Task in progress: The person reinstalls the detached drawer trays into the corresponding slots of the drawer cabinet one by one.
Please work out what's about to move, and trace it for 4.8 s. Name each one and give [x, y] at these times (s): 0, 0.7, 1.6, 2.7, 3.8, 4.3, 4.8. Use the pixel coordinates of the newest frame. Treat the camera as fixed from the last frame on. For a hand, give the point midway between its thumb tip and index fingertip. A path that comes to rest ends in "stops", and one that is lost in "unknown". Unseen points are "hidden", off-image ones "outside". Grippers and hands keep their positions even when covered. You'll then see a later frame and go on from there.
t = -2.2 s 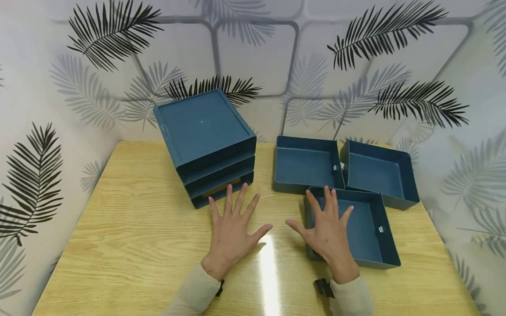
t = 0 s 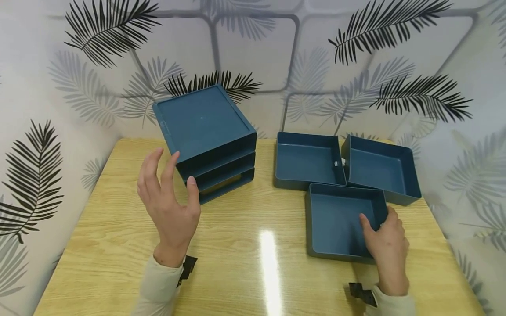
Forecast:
blue plastic drawer tray: [348, 221] [341, 229] [330, 232] [317, 233] [309, 231] [305, 233] [302, 234]
left hand: [194, 165] [199, 159] [201, 161] [198, 159] [194, 147] stops
right hand: [368, 208] [369, 215] [363, 232] [347, 235] [337, 241] [332, 244] [329, 247]

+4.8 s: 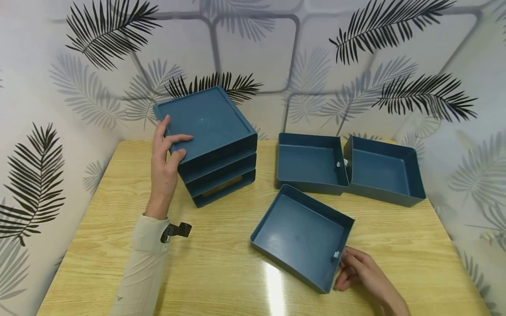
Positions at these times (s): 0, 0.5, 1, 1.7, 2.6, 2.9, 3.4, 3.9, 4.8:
blue plastic drawer tray: [304, 236] [301, 237] [289, 238] [270, 237] [257, 228] [255, 227] [251, 223] [247, 222] [245, 222]
right hand: [332, 249] [328, 251] [316, 254] [300, 259] [279, 255] [277, 255] [272, 253] [267, 253] [264, 254]

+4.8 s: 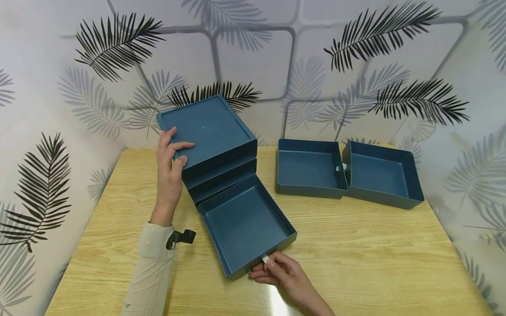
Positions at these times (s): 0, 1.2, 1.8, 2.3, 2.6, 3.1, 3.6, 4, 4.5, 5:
blue plastic drawer tray: [246, 226] [245, 225] [244, 225] [244, 222] [242, 220] [241, 218] [240, 216] [239, 216] [238, 213] [236, 209]
right hand: [266, 257] [262, 257] [264, 256] [261, 252] [259, 251] [258, 246] [256, 241] [255, 239] [253, 235] [251, 231]

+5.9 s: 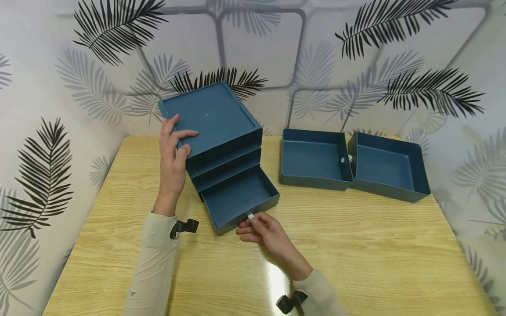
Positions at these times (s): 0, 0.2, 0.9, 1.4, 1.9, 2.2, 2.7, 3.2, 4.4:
blue plastic drawer tray: [238, 198] [237, 197] [235, 194] [233, 191] [232, 189] [231, 188] [230, 187] [229, 185] [227, 182]
right hand: [250, 216] [248, 214] [244, 208] [244, 205] [242, 203] [241, 201] [239, 200] [236, 197] [235, 193]

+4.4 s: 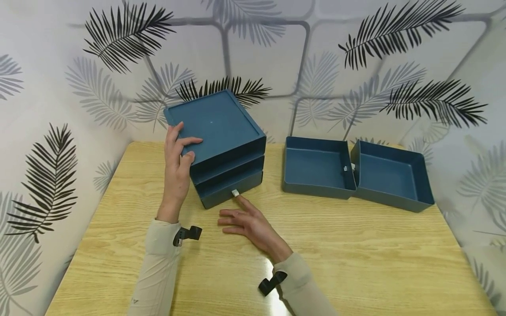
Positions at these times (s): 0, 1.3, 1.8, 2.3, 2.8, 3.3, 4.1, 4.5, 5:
blue plastic drawer tray: [319, 167] [319, 167] [319, 167] [317, 168] [313, 172] [308, 173] [306, 175] stops
right hand: [238, 199] [303, 190] [316, 188] [318, 190] [314, 194] [307, 197] [293, 198] [300, 196] [307, 197]

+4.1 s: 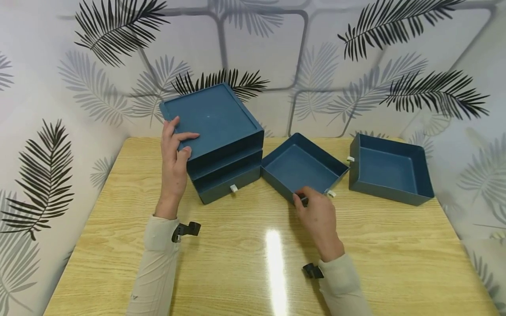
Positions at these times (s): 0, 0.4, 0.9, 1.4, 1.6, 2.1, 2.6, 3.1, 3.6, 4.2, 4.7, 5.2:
blue plastic drawer tray: [304, 170] [304, 171] [305, 171] [304, 173] [304, 173] [303, 174] [300, 178] [300, 176] [300, 177] [298, 181] stops
right hand: [292, 193] [299, 191] [306, 192] [301, 196] [300, 196] [296, 196] [292, 198] [302, 197] [312, 196] [312, 204] stops

